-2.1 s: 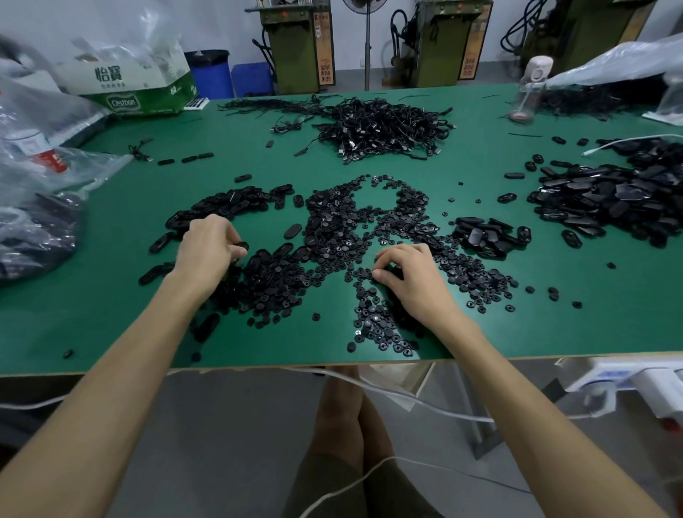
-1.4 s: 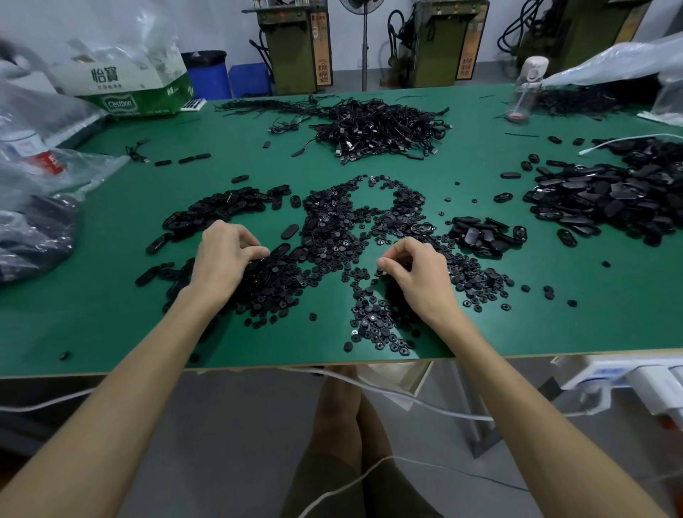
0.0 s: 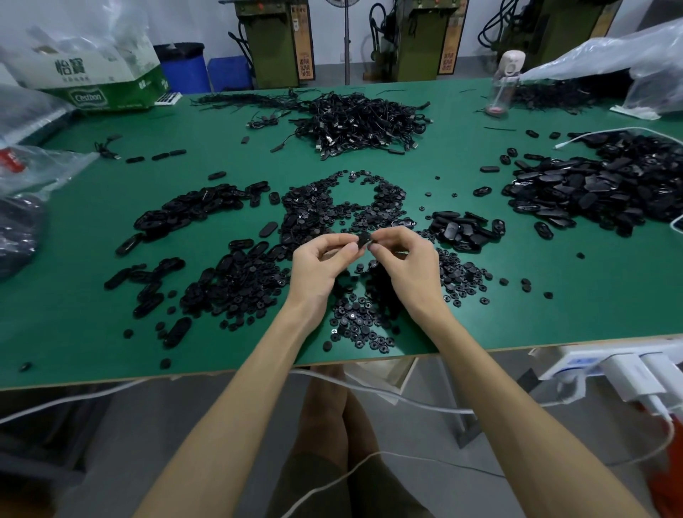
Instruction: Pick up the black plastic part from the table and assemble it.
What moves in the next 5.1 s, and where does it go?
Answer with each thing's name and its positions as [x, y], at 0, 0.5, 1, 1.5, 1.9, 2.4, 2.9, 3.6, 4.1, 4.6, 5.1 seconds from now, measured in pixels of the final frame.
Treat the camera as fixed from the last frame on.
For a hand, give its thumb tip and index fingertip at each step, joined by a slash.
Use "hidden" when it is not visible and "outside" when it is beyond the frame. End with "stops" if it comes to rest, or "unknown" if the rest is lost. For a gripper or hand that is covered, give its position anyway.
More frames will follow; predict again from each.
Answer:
black oval plastic shell: [363, 239] [359, 245] [343, 242] [351, 242] [357, 245] [360, 247] [356, 248] [359, 248] [362, 247] [361, 249] [350, 248]
left hand: [355, 249]/[356, 240] [354, 257]/[355, 233] [349, 247]/[345, 235] [339, 244]/[339, 243] [352, 248]/[349, 249] [357, 251]/[353, 241] [350, 250]/[349, 245] [357, 255]/[357, 247] [351, 251]/[354, 244] [354, 253]/[354, 245] [352, 252]/[347, 244]
right hand: [375, 244]/[373, 237] [373, 245]/[371, 241] [369, 245]/[369, 241] [367, 247]/[369, 243] [369, 247]/[368, 246] [372, 248]/[370, 248] [368, 250]/[355, 243] [367, 249]/[365, 245] [374, 244]/[372, 239] [371, 248]/[369, 245] [367, 256]/[358, 251]

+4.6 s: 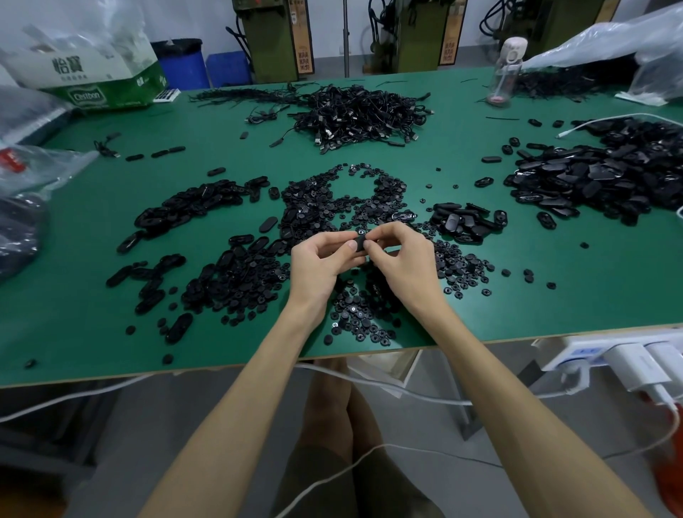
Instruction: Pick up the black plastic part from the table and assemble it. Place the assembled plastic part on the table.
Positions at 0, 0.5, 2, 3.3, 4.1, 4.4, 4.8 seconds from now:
black oval plastic shell: [361, 242] [350, 241] [359, 242] [442, 216] hidden hidden hidden
black oval plastic shell: hidden hidden hidden [256, 244] [343, 229] [352, 227] [352, 233]
left hand: [354, 246]/[354, 239] [352, 245]/[347, 238] [356, 249]/[356, 239] [244, 233]/[244, 229] [340, 231]/[350, 225] [348, 224]/[355, 223] [345, 240]/[353, 225]
right hand: [370, 241]/[369, 238] [367, 249]/[358, 244] [369, 245]/[366, 233] [422, 233]/[442, 207] [358, 253]/[363, 253] [370, 245]/[369, 245] [372, 235]/[370, 236]

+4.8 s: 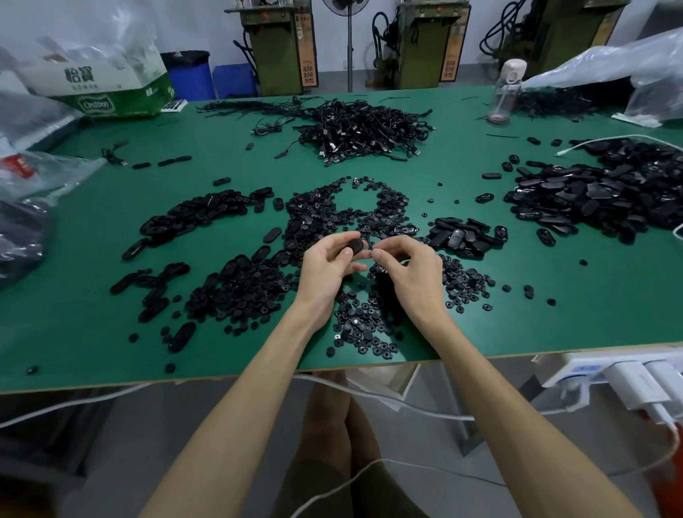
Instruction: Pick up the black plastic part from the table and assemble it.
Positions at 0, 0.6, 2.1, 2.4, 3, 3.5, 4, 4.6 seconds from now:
black oval plastic shell: [355, 246] [366, 247] [350, 240] [363, 250] [367, 252] [369, 250] [368, 252] [364, 258]
small black plastic button: [372, 251] [383, 242] [375, 247] [373, 248] hidden hidden hidden hidden
left hand: [349, 253]/[357, 238] [353, 251]/[362, 241] [355, 246]/[350, 232] [353, 246]/[356, 241] [364, 251]/[366, 245] [364, 254]/[366, 245] [365, 258]/[367, 249] [365, 264]/[365, 255]
right hand: [375, 248]/[374, 250] [391, 240]/[384, 241] [377, 248]/[379, 245] [376, 251]/[380, 247] [376, 252]/[375, 251] [373, 251]/[384, 244] [375, 252]/[375, 248] [372, 259]/[371, 254]

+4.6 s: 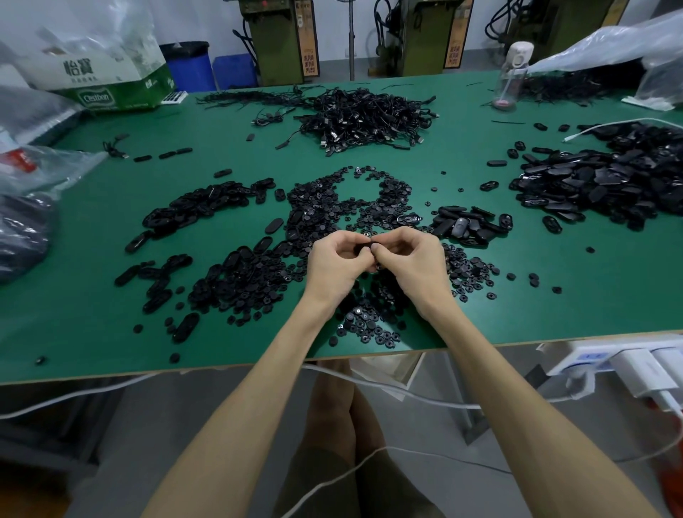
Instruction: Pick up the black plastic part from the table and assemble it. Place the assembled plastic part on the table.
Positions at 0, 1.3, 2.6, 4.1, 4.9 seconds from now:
black oval plastic shell: [366, 248] [408, 224] hidden hidden hidden
black oval plastic shell: [280, 194] [280, 194] [327, 205] [369, 233] [371, 237]
small black plastic button: hidden hidden [376, 254] [381, 230] [383, 234]
left hand: [367, 254]/[367, 245] [342, 224]/[356, 210] [323, 217]/[329, 203] [366, 247]/[370, 224] [364, 251]/[370, 232]
right hand: [374, 248]/[373, 244] [422, 228]/[415, 214] [380, 248]/[380, 249] [386, 232]/[382, 235] [391, 237]/[384, 231]

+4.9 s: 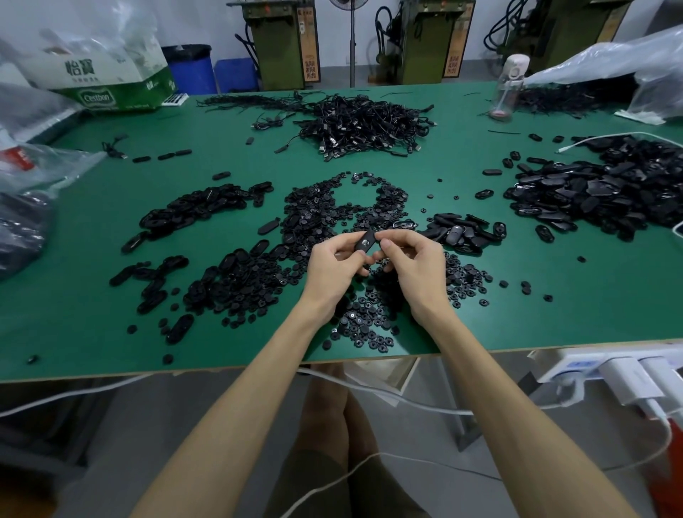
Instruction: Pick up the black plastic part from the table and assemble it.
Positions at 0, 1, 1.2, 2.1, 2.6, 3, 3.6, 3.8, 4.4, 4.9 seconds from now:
left hand: [359, 256]/[366, 237] [368, 257]/[378, 239] [369, 257]/[378, 241] [356, 249]/[361, 241] [353, 244]/[355, 238] [361, 246]/[363, 239] [365, 248]/[362, 242] [361, 245]/[360, 238] stops
right hand: [386, 243]/[379, 236] [379, 249]/[384, 234] [383, 249]/[382, 239] [378, 252]/[366, 238] [382, 249]/[379, 216] [379, 242]/[374, 228] [377, 244]/[374, 242] [380, 243]/[377, 237] [386, 240]/[386, 234] [385, 241]/[384, 237]

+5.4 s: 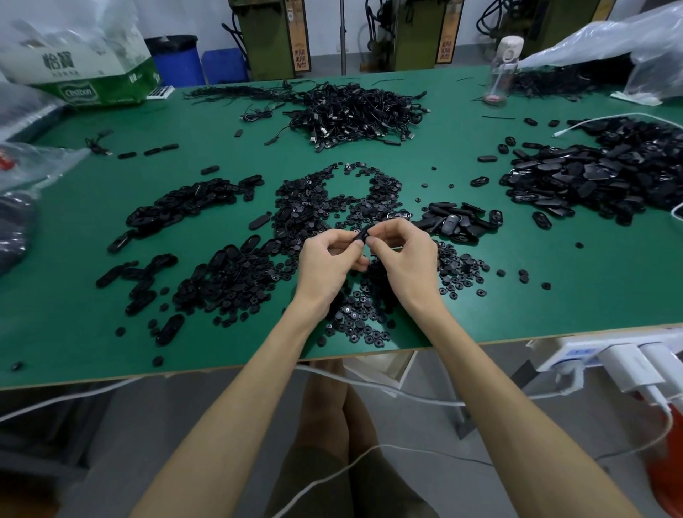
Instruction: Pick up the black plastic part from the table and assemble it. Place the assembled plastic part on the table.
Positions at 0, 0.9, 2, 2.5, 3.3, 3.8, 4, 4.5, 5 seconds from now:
black oval plastic shell: [362, 236] [364, 234] [355, 238] [366, 235] [367, 235] [404, 211] [403, 209] [452, 203] [465, 201]
left hand: [359, 244]/[361, 239] [358, 239]/[362, 242] [355, 242]/[357, 241] [360, 238]/[361, 236] [359, 236]/[362, 238] [350, 219]/[364, 211] [289, 198]/[296, 184] [226, 168]/[220, 162] [259, 189]/[266, 184]
right hand: [372, 239]/[371, 235] [374, 231]/[369, 220] [369, 237]/[367, 232] [374, 235]/[372, 231] [373, 234]/[371, 231] [412, 219]/[413, 212] [414, 214]/[412, 208] [463, 204]/[468, 201] [476, 207]/[471, 200]

